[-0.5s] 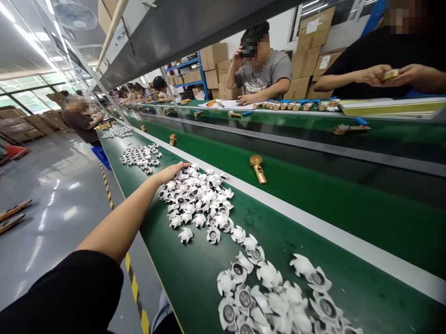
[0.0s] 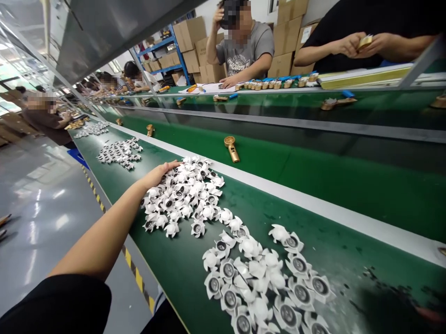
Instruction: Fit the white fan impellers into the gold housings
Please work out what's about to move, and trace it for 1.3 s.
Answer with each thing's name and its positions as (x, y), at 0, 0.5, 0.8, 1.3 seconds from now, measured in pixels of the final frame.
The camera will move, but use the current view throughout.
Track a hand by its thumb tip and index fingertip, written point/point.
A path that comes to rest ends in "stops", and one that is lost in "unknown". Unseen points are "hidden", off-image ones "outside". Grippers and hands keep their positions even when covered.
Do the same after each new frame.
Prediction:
pile of white impellers: (185, 195) (193, 190) stops
white fan impeller: hidden (243, 231) (256, 225) (260, 238)
left hand: (176, 162)/(183, 167) (223, 227)/(248, 224) (247, 228)/(260, 219) (268, 255)/(274, 229)

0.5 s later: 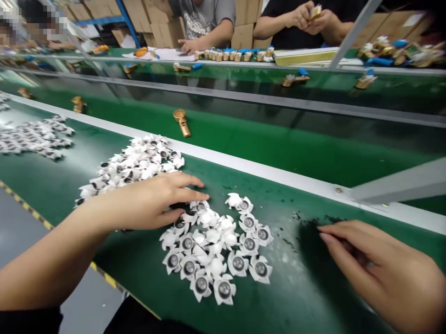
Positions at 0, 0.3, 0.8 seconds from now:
white fan impeller: (200, 206) (213, 198) (205, 207)
left hand: (179, 206)/(205, 198) (204, 202)/(216, 192) (212, 222)/(218, 196)

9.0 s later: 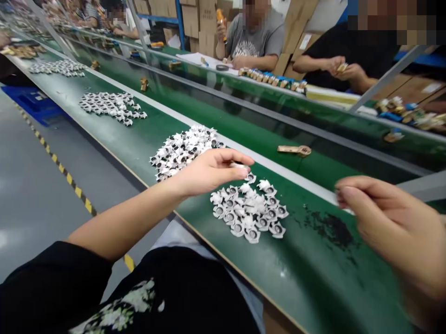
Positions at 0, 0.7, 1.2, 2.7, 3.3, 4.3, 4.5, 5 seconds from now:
white fan impeller: (246, 174) (267, 145) (267, 145) (269, 145) (268, 149) hidden hidden hidden
white fan impeller: hidden hidden hidden hidden hidden (254, 175) (255, 174) (267, 175)
gold fan housing: (295, 149) (295, 149) (295, 149) (287, 154) (278, 154) (287, 149) stops
left hand: (250, 174)/(252, 162) (275, 154)/(270, 141) (278, 152)/(269, 142) (272, 153)/(273, 138) (272, 155)/(265, 136) (254, 178)/(255, 172) (255, 177)/(255, 172) (266, 180)/(271, 175)
right hand: (343, 190)/(335, 192) (275, 152)/(273, 151) (277, 153)/(274, 148) (281, 156)/(286, 137) (277, 159)/(276, 139) (298, 212)/(294, 212) (297, 210)/(293, 212) (277, 174)/(274, 175)

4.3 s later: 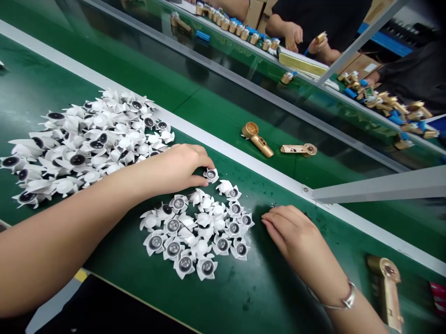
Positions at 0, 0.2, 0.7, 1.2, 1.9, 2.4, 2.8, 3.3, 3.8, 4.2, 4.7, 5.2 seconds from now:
white fan impeller: (211, 174) (212, 174) (224, 184) (228, 184) (224, 155) (229, 158) (229, 160) (227, 159) hidden hidden hidden hidden
white fan impeller: hidden hidden hidden hidden hidden hidden hidden hidden (166, 176) (179, 175) (218, 159) (229, 175)
gold fan housing: (300, 149) (300, 149) (300, 149) (300, 149) (265, 129) (231, 156) (205, 152) hidden (240, 134) (132, 74) stops
left hand: (210, 180)/(213, 169) (211, 179)/(214, 169) (221, 194)/(229, 183) (234, 201)/(230, 186) (230, 170)/(227, 152) (233, 180)/(242, 146) (232, 178)/(237, 146) (231, 176)/(235, 148) (188, 161)/(195, 146) (175, 178)/(179, 173) (230, 175)/(227, 157) (247, 199)/(248, 166)
right hand: (265, 222)/(260, 220) (263, 218)/(260, 220) (237, 184)/(232, 187) (241, 189)/(236, 189) (266, 133)/(270, 118) (250, 181)/(257, 137) (248, 180)/(251, 137) (249, 182)/(248, 141) (240, 127)/(246, 120) (269, 180)/(267, 183) (261, 216)/(261, 224) (256, 182)/(252, 186)

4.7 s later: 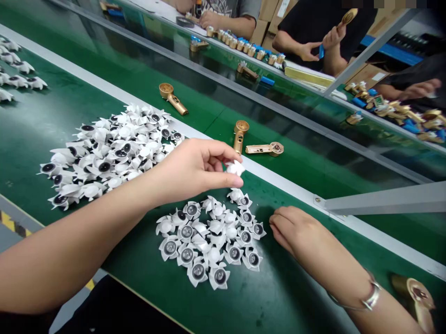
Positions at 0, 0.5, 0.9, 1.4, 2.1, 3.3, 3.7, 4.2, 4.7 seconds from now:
white fan impeller: (236, 169) (251, 185) (248, 186) (231, 151) (241, 168) (238, 173) hidden hidden hidden
white fan impeller: (236, 196) (236, 196) (236, 196) (236, 196) (236, 196) (236, 196) (236, 196) (228, 188) (244, 183)
gold fan housing: (266, 148) (266, 148) (266, 148) (266, 148) (266, 172) (242, 178) (281, 165) (231, 131) (231, 131)
left hand: (246, 183)/(242, 166) (266, 207)/(264, 176) (266, 208)/(262, 180) (248, 171)/(239, 147) (256, 193)/(256, 160) (254, 197)/(257, 166) (245, 189)/(251, 164) (236, 194)/(238, 183) (256, 195)/(249, 181)
right hand: (273, 225)/(273, 234) (271, 191)/(268, 195) (264, 194)/(261, 197) (240, 135)/(246, 115) (253, 192)/(264, 144) (252, 194)/(250, 152) (269, 153)/(284, 137) (298, 212)/(292, 214) (290, 208)/(290, 216)

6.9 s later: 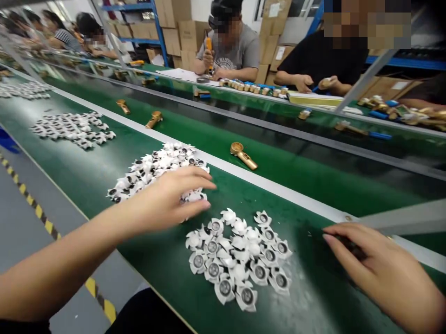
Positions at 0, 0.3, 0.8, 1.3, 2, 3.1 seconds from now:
white fan impeller: (263, 219) (263, 219) (260, 213) (276, 204) (278, 213) (263, 187)
left hand: (202, 196)/(209, 183) (256, 220)/(279, 223) (259, 217)/(266, 207) (281, 215)/(291, 200) (293, 230)/(281, 212) (274, 179)/(260, 178)
right hand: (328, 239)/(326, 237) (332, 240)/(324, 241) (305, 253)/(300, 261) (303, 211)/(300, 217) (295, 222)/(286, 219) unknown

